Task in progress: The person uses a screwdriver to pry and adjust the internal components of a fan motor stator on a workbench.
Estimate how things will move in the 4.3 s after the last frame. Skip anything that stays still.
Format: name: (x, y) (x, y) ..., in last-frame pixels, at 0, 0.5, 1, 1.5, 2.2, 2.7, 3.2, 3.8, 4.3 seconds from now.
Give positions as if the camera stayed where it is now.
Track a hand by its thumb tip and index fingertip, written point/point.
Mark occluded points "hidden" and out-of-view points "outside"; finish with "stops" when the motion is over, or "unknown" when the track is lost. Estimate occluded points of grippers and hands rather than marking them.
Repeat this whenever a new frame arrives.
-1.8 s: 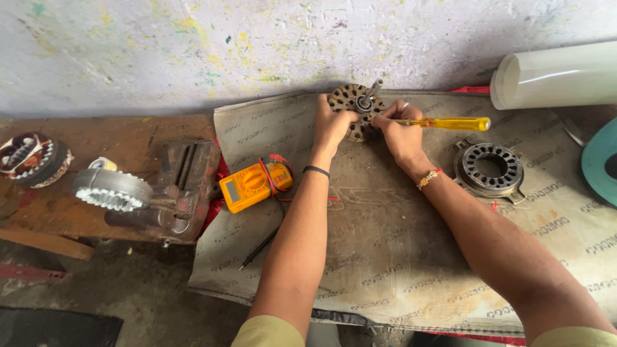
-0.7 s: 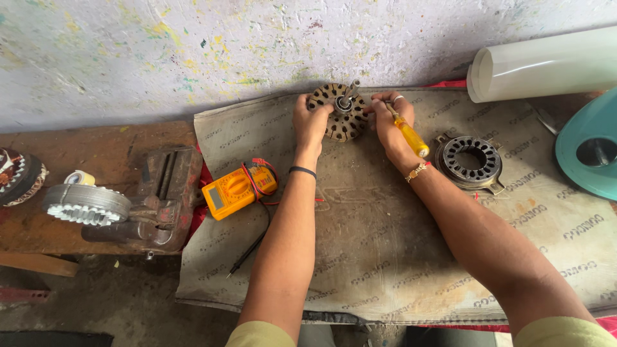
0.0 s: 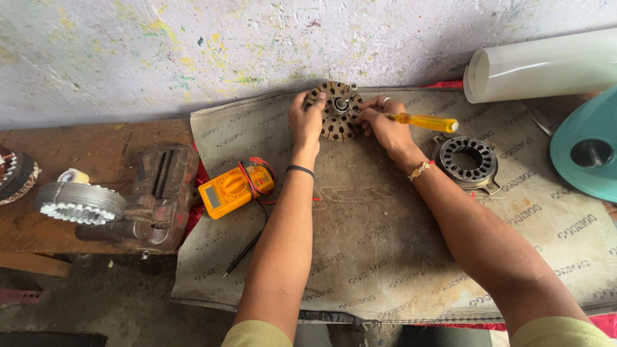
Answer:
yellow-handled screwdriver: (407, 119) (404, 120) (403, 118) (406, 116) (400, 120) (401, 119) (401, 117) (404, 104) (356, 109)
left hand: (322, 94)/(310, 90) (323, 87)/(321, 92) (326, 88)/(318, 82) stops
right hand: (364, 112)/(361, 109) (357, 120)/(356, 115) (357, 117)/(357, 114) (357, 115)/(358, 112) (353, 115)/(356, 116) (352, 112)/(354, 111) (354, 113)/(356, 112) (355, 116)/(362, 122) (350, 126)/(369, 129)

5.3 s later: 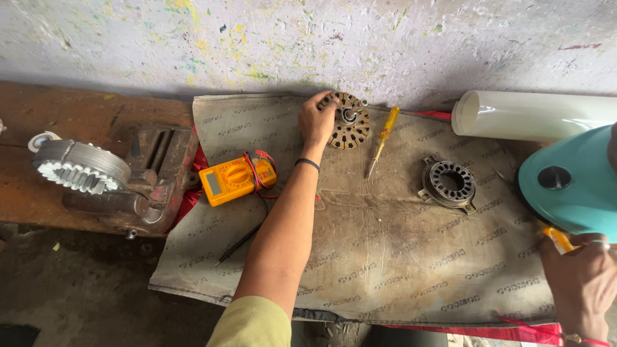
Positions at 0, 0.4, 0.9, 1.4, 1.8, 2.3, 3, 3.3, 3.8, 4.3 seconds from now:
slotted round stator with shaft: (347, 120) (337, 115) stops
yellow-handled scissors: (556, 238) (545, 231) (559, 251) (580, 299) (561, 266) (549, 243) (526, 219) (560, 313) hidden hidden
left hand: (336, 100)/(329, 92) (326, 94)/(318, 86) (323, 95)/(315, 88) (323, 91)/(315, 83) stops
right hand: (543, 241)/(577, 250) (536, 272)/(570, 251) (542, 275)/(536, 249) (591, 304)/(597, 290) (575, 276)/(567, 254) (552, 237)/(546, 227) (503, 200)/(513, 184) (518, 213)/(524, 201) (520, 222)/(524, 216) (540, 232)/(540, 229)

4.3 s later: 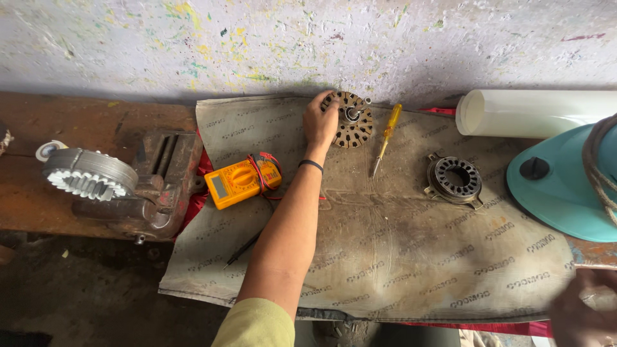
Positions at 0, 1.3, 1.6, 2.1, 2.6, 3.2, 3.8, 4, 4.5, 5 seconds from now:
yellow-handled screwdriver: (387, 137) (409, 120) (404, 126) (407, 124) (407, 130) (404, 136) (395, 143) (393, 142) (397, 141) (399, 140)
right hand: (547, 242)/(547, 240) (369, 125)/(368, 120) (361, 130)/(359, 128) (358, 128)/(362, 130) (359, 129)/(363, 129) (354, 132)/(359, 131) (351, 130)/(355, 131) (350, 128)/(354, 129) (352, 130)/(357, 133) (353, 130)/(359, 134)

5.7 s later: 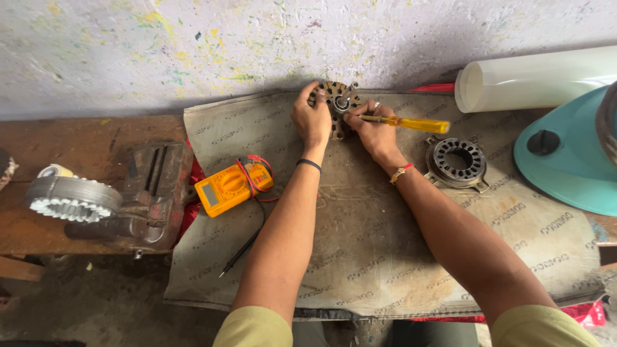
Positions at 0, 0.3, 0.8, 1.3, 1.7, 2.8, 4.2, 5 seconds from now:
yellow-handled screwdriver: (397, 121) (399, 122) (400, 120) (406, 108) (412, 113) (415, 114) (408, 118) (396, 121)
left hand: (321, 91)/(317, 84) (320, 92)/(315, 84) (320, 91)/(315, 85) (319, 99)/(315, 85) (338, 118)/(316, 87) (329, 115)/(316, 91) (350, 111)/(333, 100) (349, 111)/(328, 82)
right hand: (347, 116)/(354, 118) (348, 119)/(354, 122) (349, 119)/(356, 122) (350, 120)/(358, 122) (357, 112)/(362, 114) (355, 109)/(355, 109) (361, 102)/(358, 105) (371, 102)/(375, 98)

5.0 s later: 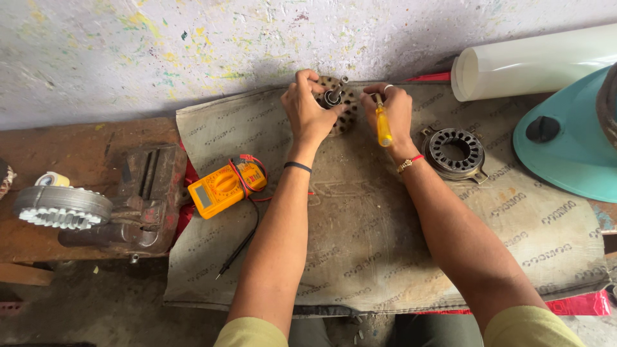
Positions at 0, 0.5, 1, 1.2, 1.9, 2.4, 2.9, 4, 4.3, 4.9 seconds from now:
slotted round stator with shaft: (335, 104) (335, 105) (313, 84) (323, 85) (341, 92) (354, 84) (352, 94) (331, 105) (331, 106) (319, 119)
yellow-handled screwdriver: (381, 116) (362, 126) (350, 145) stops
left hand: (342, 104)/(318, 76) (341, 102)/(324, 70) (301, 75)/(296, 67) (299, 81)/(310, 73) (325, 85)/(324, 75) (336, 83)/(328, 67) (341, 89)/(341, 75) (278, 73)/(297, 76) (266, 78)/(298, 79) (271, 74)/(280, 57)
right hand: (364, 94)/(368, 89) (371, 112)/(367, 99) (362, 92)/(362, 76) (339, 108)/(346, 81) (323, 132)/(370, 50) (336, 113)/(369, 51) (378, 74)/(335, 83) (318, 147)/(349, 64) (318, 147)/(348, 64) (341, 149)/(336, 96)

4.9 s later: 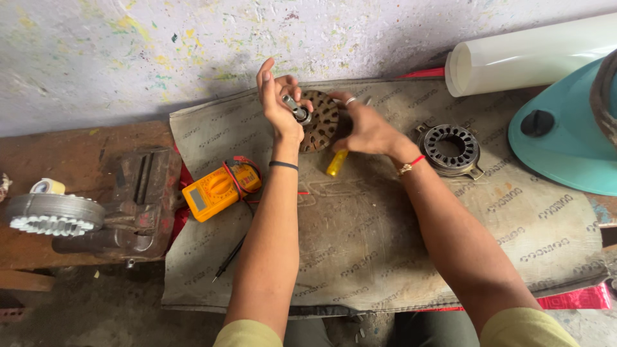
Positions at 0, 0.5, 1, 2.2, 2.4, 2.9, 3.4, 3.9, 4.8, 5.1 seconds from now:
yellow-handled screwdriver: (341, 156) (354, 156) (384, 60) (371, 69) (370, 70) (371, 69) (369, 70) stops
left hand: (263, 76)/(272, 59) (286, 69)/(309, 61) (285, 79)/(292, 78) (319, 103)/(309, 94) stops
right hand: (336, 150)/(330, 97) (374, 142)/(362, 144) (373, 71)/(371, 73) (338, 100)/(344, 94) (336, 101)/(344, 96) (336, 99)/(344, 94) (335, 102)/(343, 96) (332, 103)/(339, 98) (331, 107)/(337, 102) (330, 109)/(337, 104)

